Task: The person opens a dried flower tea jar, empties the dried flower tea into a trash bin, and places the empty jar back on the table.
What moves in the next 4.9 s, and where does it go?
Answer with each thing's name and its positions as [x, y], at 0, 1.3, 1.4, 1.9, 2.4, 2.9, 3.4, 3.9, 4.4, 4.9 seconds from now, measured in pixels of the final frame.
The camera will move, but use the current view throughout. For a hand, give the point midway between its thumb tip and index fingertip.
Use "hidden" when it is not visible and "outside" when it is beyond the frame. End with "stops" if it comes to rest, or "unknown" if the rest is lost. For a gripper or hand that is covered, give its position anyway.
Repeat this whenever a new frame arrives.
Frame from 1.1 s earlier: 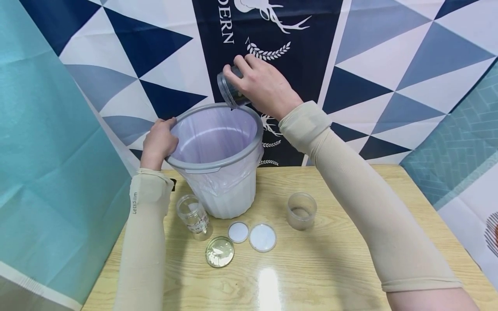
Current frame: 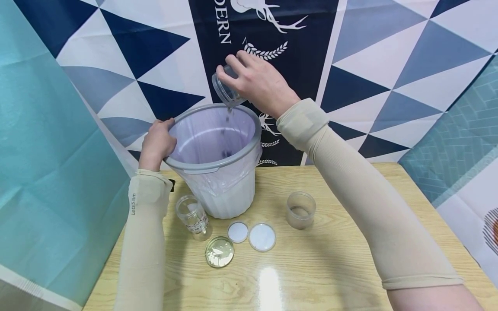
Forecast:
clear plastic flower tea jar: [230, 86] [227, 92] [227, 93] [233, 93] [248, 97] [259, 97] [279, 115] [287, 143] [286, 161] [276, 183]
left hand: [179, 127] [179, 127] [179, 127] [179, 127] [180, 123] [179, 107] [262, 163] [274, 174] [275, 186] [271, 200]
right hand: [240, 68] [233, 80] [232, 81] [240, 81] [253, 94] [263, 100] [282, 118] [292, 143] [289, 162] [281, 182]

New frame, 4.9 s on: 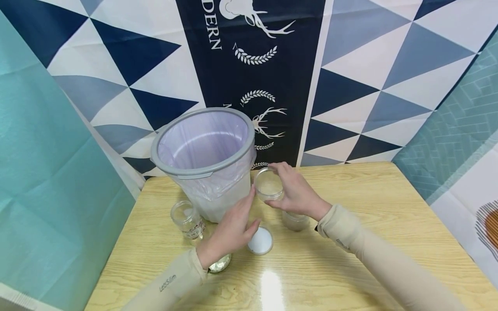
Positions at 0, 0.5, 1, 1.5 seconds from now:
clear plastic flower tea jar: [270, 185] [264, 200] [263, 204] [263, 209]
left hand: [265, 202] [260, 211] [260, 215] [263, 219]
right hand: [275, 184] [267, 197] [268, 205] [269, 209]

